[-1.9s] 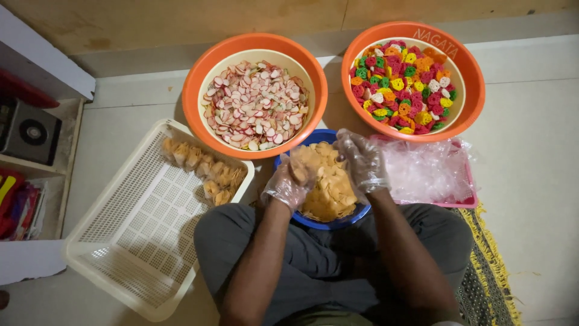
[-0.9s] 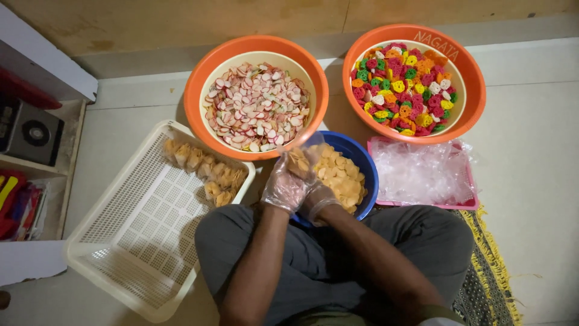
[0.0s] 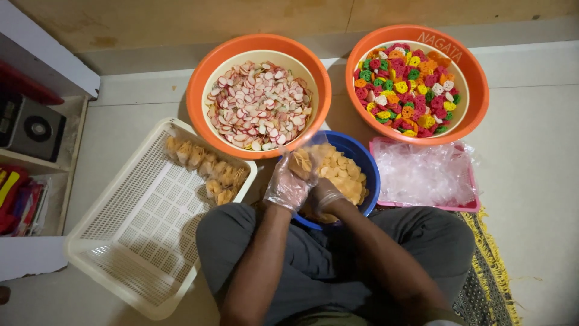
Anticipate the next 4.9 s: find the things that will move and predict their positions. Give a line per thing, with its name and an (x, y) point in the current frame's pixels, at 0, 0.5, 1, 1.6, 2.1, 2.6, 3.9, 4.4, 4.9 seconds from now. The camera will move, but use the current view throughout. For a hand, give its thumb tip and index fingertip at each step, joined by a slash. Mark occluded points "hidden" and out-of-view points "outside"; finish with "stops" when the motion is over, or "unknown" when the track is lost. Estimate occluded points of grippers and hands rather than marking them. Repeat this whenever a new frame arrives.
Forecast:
small clear plastic bag of tan crackers: (302, 161) (303, 162) (303, 167) (310, 172) (312, 172) (311, 170) (308, 173) (307, 169) (277, 154)
left hand: (289, 150)/(302, 149) (289, 149)/(301, 150) (288, 151)/(300, 158) (295, 153)/(312, 161) (297, 152)/(311, 161) (296, 153)/(304, 162) (297, 150)/(308, 156) (297, 151)/(306, 160) (264, 138)/(276, 143)
right hand: (305, 198)/(310, 193) (317, 186)/(320, 180) (349, 156)/(349, 143) (338, 155)/(336, 145) (330, 157)/(326, 149) (328, 156)/(329, 150) (314, 180)/(309, 172) (316, 166)/(312, 156) (318, 174)/(320, 165)

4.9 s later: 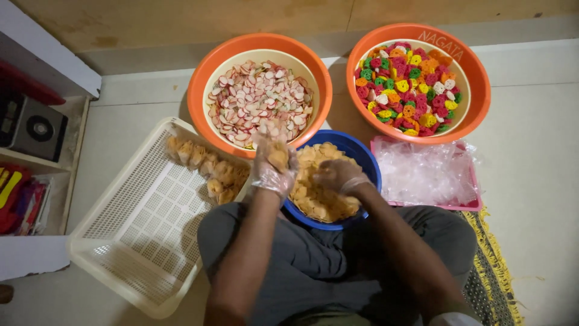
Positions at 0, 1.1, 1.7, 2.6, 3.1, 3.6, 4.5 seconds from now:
small clear plastic bag of tan crackers: (278, 154) (289, 137) (295, 144) (328, 169) (329, 169) (324, 167) (323, 157)
handful of tan crackers: hidden hidden (321, 175) (364, 142) (350, 153) (335, 159) hidden
left hand: (264, 137)/(276, 143) (272, 127)/(285, 129) (280, 128)/(293, 132) (313, 153)/(320, 163) (316, 155)/(320, 165) (338, 150)/(328, 158) (302, 147)/(312, 146)
right hand: (318, 174)/(320, 164) (296, 194)/(301, 190) (314, 182)/(314, 169) (354, 143)/(365, 119) (341, 155)/(344, 132) (334, 163)/(330, 137) (306, 171)/(319, 150)

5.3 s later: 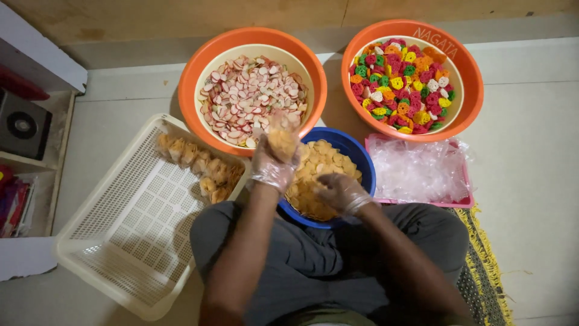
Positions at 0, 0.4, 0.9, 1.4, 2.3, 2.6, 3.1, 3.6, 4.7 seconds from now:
small clear plastic bag of tan crackers: (282, 141) (265, 142) (270, 146) (274, 149) (279, 153) (280, 154) (296, 161) (315, 174) (306, 169)
left hand: (264, 131)/(281, 129) (247, 136)/(263, 132) (252, 140)/(268, 136) (256, 141)/(270, 140) (260, 141)/(273, 146) (262, 143)/(274, 148) (281, 149)/(290, 153) (305, 155)/(310, 163) (299, 156)/(308, 159)
right hand: (316, 191)/(317, 178) (293, 209)/(304, 199) (294, 206)/(301, 198) (298, 205)/(304, 199) (297, 204)/(302, 203) (298, 206)/(302, 202) (334, 157)/(335, 149) (333, 165)/(331, 156) (331, 147)/(331, 150)

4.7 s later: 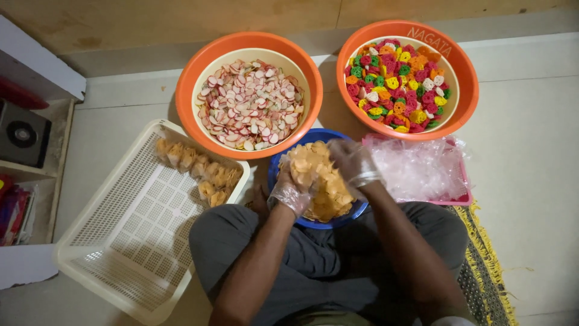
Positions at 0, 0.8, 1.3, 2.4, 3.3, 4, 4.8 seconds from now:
small clear plastic bag of tan crackers: (303, 170) (297, 163) (298, 164) (309, 169) (323, 157) (319, 159) (316, 159)
left hand: (295, 158)/(305, 160) (281, 153)/(296, 156) (278, 151)/(296, 154) (295, 159)/(303, 164) (327, 179)/(316, 146) (334, 174)/(316, 143) (329, 170)/(315, 148)
right hand: (327, 148)/(326, 151) (301, 188)/(308, 188) (318, 179)/(315, 169) (328, 152)/(330, 136) (310, 175)/(316, 141) (310, 169)/(314, 140) (312, 166)/(316, 139)

